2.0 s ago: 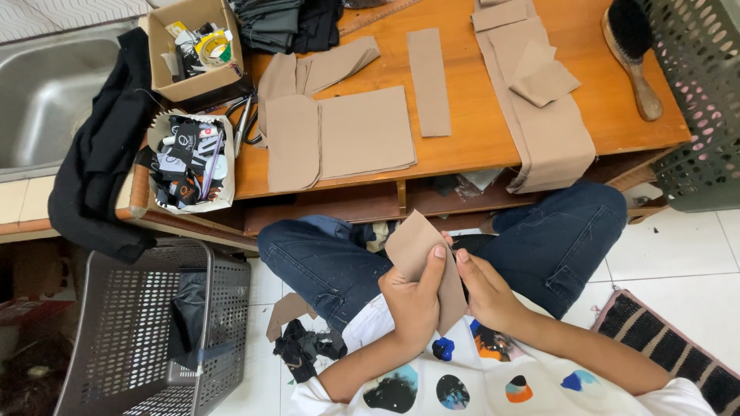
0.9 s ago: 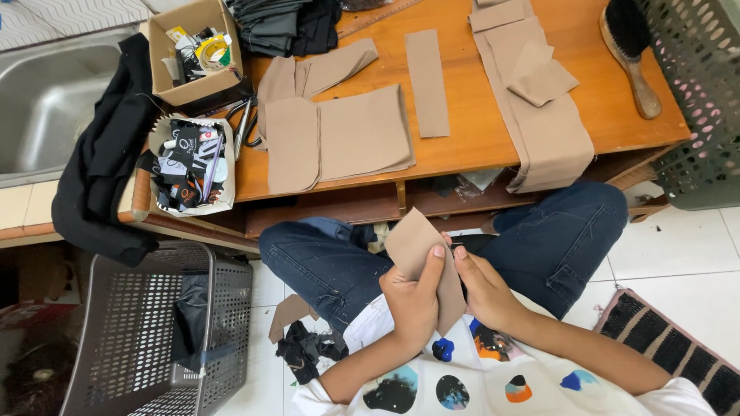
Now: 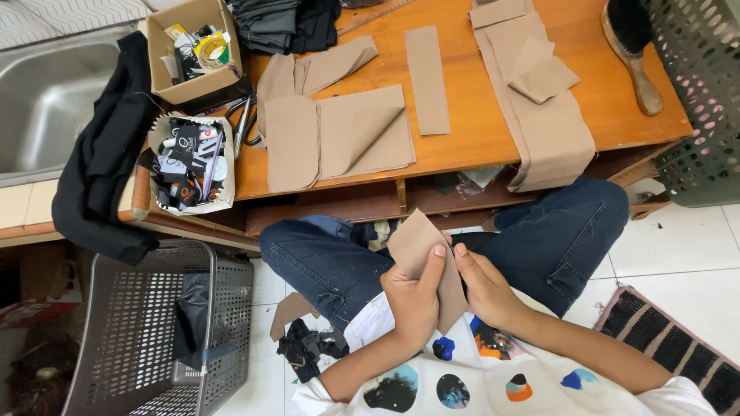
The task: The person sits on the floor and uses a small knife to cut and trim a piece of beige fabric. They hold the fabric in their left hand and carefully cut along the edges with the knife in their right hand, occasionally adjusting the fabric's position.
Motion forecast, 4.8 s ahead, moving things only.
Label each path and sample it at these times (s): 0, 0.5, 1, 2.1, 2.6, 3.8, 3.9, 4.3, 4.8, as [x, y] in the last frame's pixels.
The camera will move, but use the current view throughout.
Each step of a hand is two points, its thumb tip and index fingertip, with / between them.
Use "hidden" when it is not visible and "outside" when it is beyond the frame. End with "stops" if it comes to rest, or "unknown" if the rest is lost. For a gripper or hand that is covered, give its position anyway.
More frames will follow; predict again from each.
curved beige fabric piece: [425, 263] [421, 258] [456, 261] [453, 266] [440, 269] stops
small black snipping knife: hidden [475, 260] [503, 229] [516, 239] [489, 286] hidden hidden hidden [488, 290]
left hand: [439, 247]/[445, 239] [427, 247]/[438, 233] [474, 290]/[486, 286] [483, 293]/[477, 269] [467, 286]/[459, 264] [469, 280]/[458, 260] stops
right hand: [457, 246]/[450, 286] [445, 264]/[451, 266] [469, 236]/[472, 225] [524, 216]/[484, 233] [491, 268]/[467, 283] [481, 266]/[465, 289] [479, 269]/[464, 288] [474, 266]/[456, 292] [480, 271]/[468, 274]

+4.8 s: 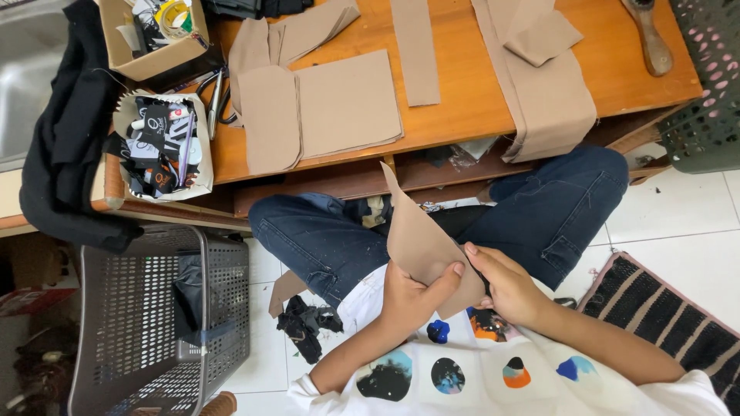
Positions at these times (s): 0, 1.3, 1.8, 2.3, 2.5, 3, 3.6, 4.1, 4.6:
left hand: [461, 266]/[450, 245] [463, 268]/[452, 252] [438, 257]/[434, 250] stops
right hand: [471, 251]/[458, 253] [463, 246]/[446, 266] [462, 253]/[451, 259] [470, 254]/[460, 255] [466, 251]/[455, 257] [466, 245]/[458, 284] [469, 248]/[458, 257] [470, 250]/[459, 258] [467, 249]/[454, 270]

